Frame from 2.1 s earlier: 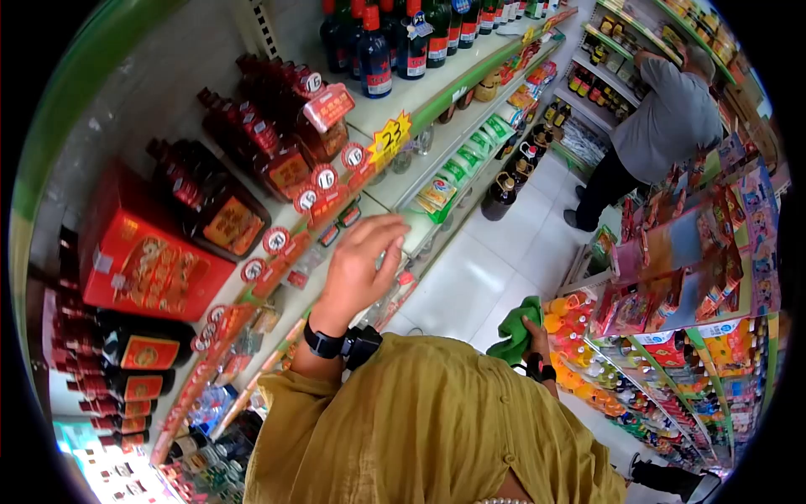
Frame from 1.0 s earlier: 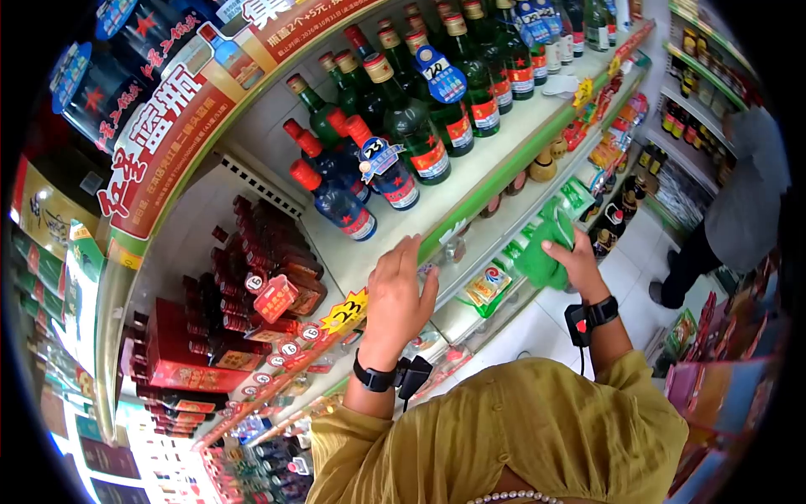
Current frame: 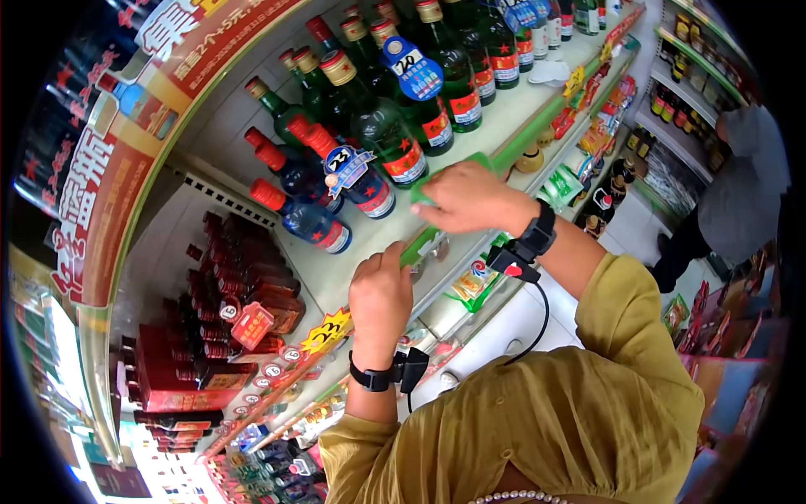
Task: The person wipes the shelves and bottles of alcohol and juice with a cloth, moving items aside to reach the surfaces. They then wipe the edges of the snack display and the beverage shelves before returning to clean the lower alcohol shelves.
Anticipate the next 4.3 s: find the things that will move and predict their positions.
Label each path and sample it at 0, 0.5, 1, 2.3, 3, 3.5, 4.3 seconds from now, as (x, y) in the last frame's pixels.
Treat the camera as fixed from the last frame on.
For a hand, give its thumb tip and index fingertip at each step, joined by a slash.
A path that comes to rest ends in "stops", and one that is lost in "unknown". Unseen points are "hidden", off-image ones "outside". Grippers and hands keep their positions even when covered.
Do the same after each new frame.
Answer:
green cleaning cloth: (443, 179) (462, 197) (534, 132) (482, 186) (478, 182) (433, 234) (486, 113)
right hand: (421, 211)/(446, 202) (451, 195)/(463, 184) (517, 106)/(531, 106) (456, 174)/(470, 166) (443, 195)/(451, 184) (413, 235)/(419, 219) (489, 102)/(491, 73)

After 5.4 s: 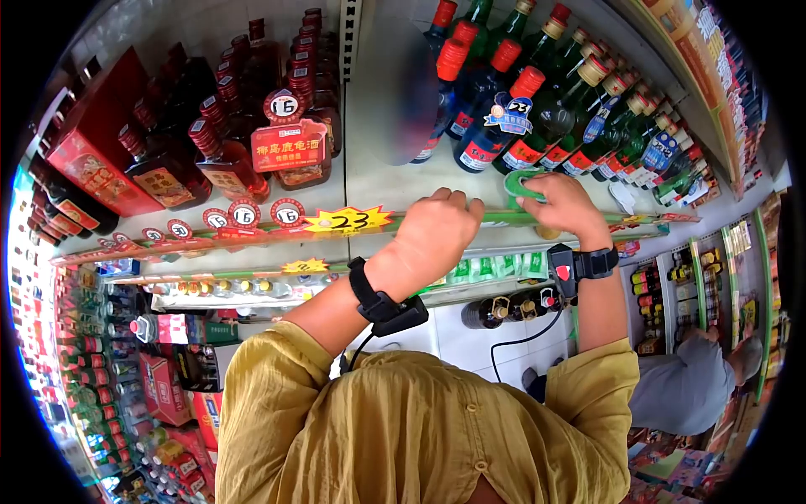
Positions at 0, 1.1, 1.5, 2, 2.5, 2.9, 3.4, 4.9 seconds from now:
green cleaning cloth: (523, 186) (485, 182) (479, 186) (426, 185) (388, 185) (438, 185) (558, 212) (509, 279)
left hand: (455, 226)/(466, 212) (456, 226)/(463, 215) (469, 263)/(487, 245) (438, 278)/(445, 270) (416, 290)/(416, 283) (426, 288)/(435, 281) (461, 112)/(434, 64) (455, 100)/(429, 66)
right hand: (523, 201)/(534, 199) (485, 194)/(500, 194) (479, 192)/(496, 190) (423, 185)/(448, 185) (383, 184)/(410, 181) (442, 192)/(461, 187) (581, 214)/(569, 204) (549, 256)/(534, 237)

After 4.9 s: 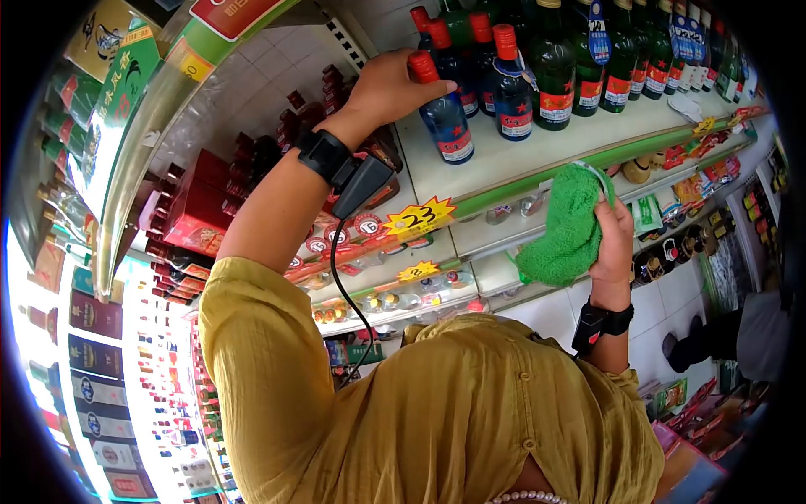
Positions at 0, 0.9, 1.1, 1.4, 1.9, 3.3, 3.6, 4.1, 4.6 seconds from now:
green cleaning cloth: (567, 227) (577, 246) (578, 247) (571, 214) (462, 113) (477, 157) (461, 133) (454, 133) (473, 154)
blue liquor bottle with red cap: (445, 118) (432, 121) (424, 119) (426, 126) (423, 121) (432, 127) (426, 127) (426, 127) (432, 124)
left hand: (450, 89)/(419, 73) (415, 70)/(401, 68) (400, 73)/(391, 70) (403, 81)/(397, 74) (422, 85)/(415, 67) (427, 88)/(412, 71) (429, 84)/(411, 67) stops
right hand: (597, 191)/(579, 178) (604, 215)/(587, 206) (606, 218)/(590, 206) (592, 207)/(584, 179) (461, 120)/(479, 71) (475, 147)/(465, 124) (460, 129)/(453, 92) (436, 144)/(439, 83) (463, 163)/(461, 123)

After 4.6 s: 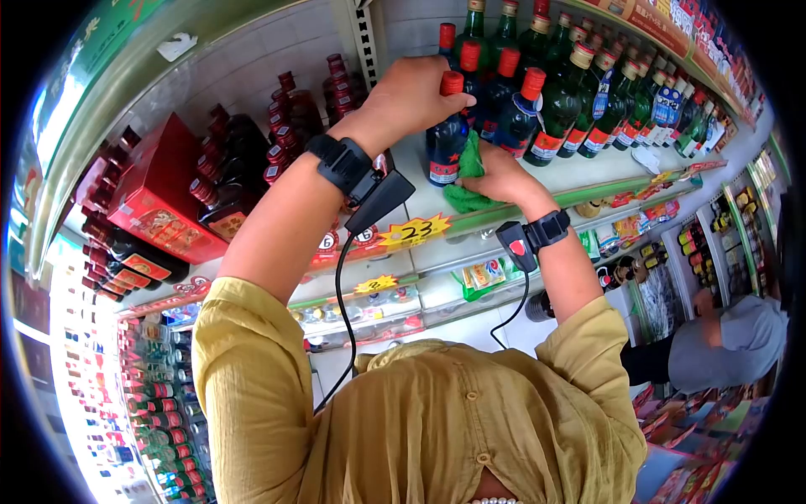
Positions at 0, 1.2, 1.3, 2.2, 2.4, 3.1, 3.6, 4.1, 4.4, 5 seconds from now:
green cleaning cloth: (470, 176) (455, 151) (457, 152) (472, 137) (457, 129) (470, 160) (555, 226) (577, 236) (578, 240) (563, 246)
blue liquor bottle with red cap: (446, 141) (432, 135) (433, 136) (433, 134) (429, 130) (438, 139) (451, 135) (475, 127) stops
left hand: (470, 105)/(443, 83) (451, 100)/(434, 74) (458, 100)/(437, 74) (456, 99)/(436, 74) (453, 96)/(434, 75) (461, 98)/(435, 77) (472, 93)/(453, 73) (499, 87)/(482, 59) (500, 87)/(482, 59) (479, 252)/(486, 239)
right hand: (460, 183)/(462, 144) (439, 153)/(453, 112) (444, 155)/(458, 115) (454, 128)/(485, 97) (436, 141)/(469, 102) (467, 161)/(480, 135) (553, 225)/(564, 202) (574, 232)/(582, 216) (576, 236)/(583, 219) (559, 245)/(565, 226)

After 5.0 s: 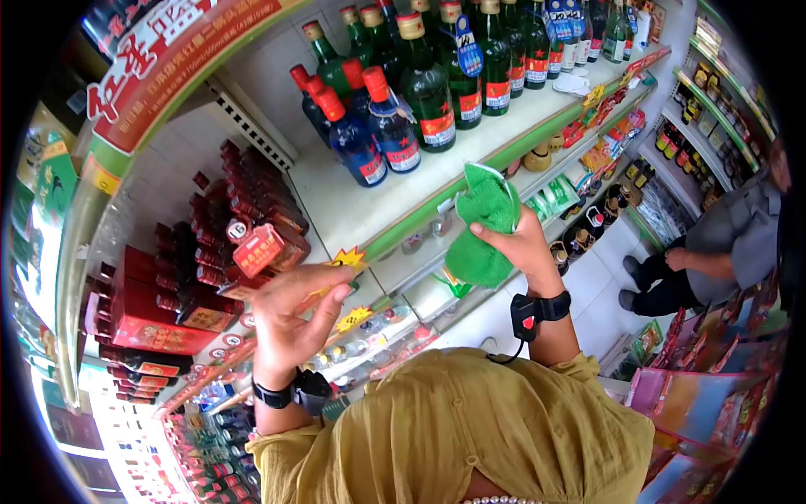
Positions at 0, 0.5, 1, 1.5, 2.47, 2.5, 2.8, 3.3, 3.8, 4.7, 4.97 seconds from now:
green cleaning cloth: (482, 227) (490, 262) (428, 316) (437, 341) (506, 409) (508, 409) (522, 419) (545, 420) (549, 413) (502, 446) (423, 453)
left hand: (344, 288)/(342, 275) (370, 323)/(379, 314) (374, 343)/(388, 337) (388, 361)/(392, 361) (415, 399)/(424, 398) (419, 401)/(427, 400) (436, 418)/(441, 422) (453, 421)/(455, 428) (447, 426)/(453, 430) (401, 435)/(401, 432) (346, 431)/(347, 432)
right hand: (475, 229)/(479, 205) (484, 270)/(484, 250) (424, 335)/(419, 310) (430, 357)/(434, 329) (498, 422)/(498, 392) (502, 423)/(503, 394) (518, 431)/(517, 402) (542, 429)/(545, 398) (548, 427)/(550, 397) (505, 455)/(517, 424) (426, 463)/(434, 432)

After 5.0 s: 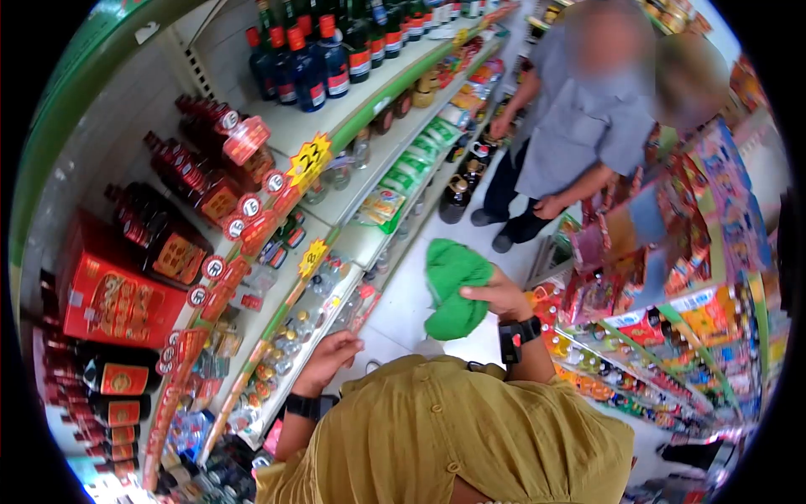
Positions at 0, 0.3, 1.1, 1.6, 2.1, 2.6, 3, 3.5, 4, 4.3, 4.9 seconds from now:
green cleaning cloth: (455, 289) (433, 319) (418, 383) (390, 411) (346, 410) (342, 388) (340, 385) (346, 391) (383, 408) (414, 419) (428, 403)
left hand: (362, 344)/(363, 347) (339, 354)/(344, 356) (354, 402)/(363, 389) (372, 405)/(383, 397) (330, 382)/(351, 385) (325, 363)/(346, 367) (323, 363)/(344, 368) (331, 376)/(352, 373) (363, 414)/(382, 406) (353, 389)/(360, 390) (387, 393)/(395, 393)
right hand: (464, 292)/(450, 264) (439, 324)/(428, 297) (423, 382)/(407, 357) (431, 399)/(415, 400) (444, 387)/(424, 384) (452, 382)/(434, 381) (443, 387)/(422, 386) (433, 397)/(412, 396) (395, 404)/(383, 393) (422, 400)/(407, 405) (440, 388)/(422, 388)

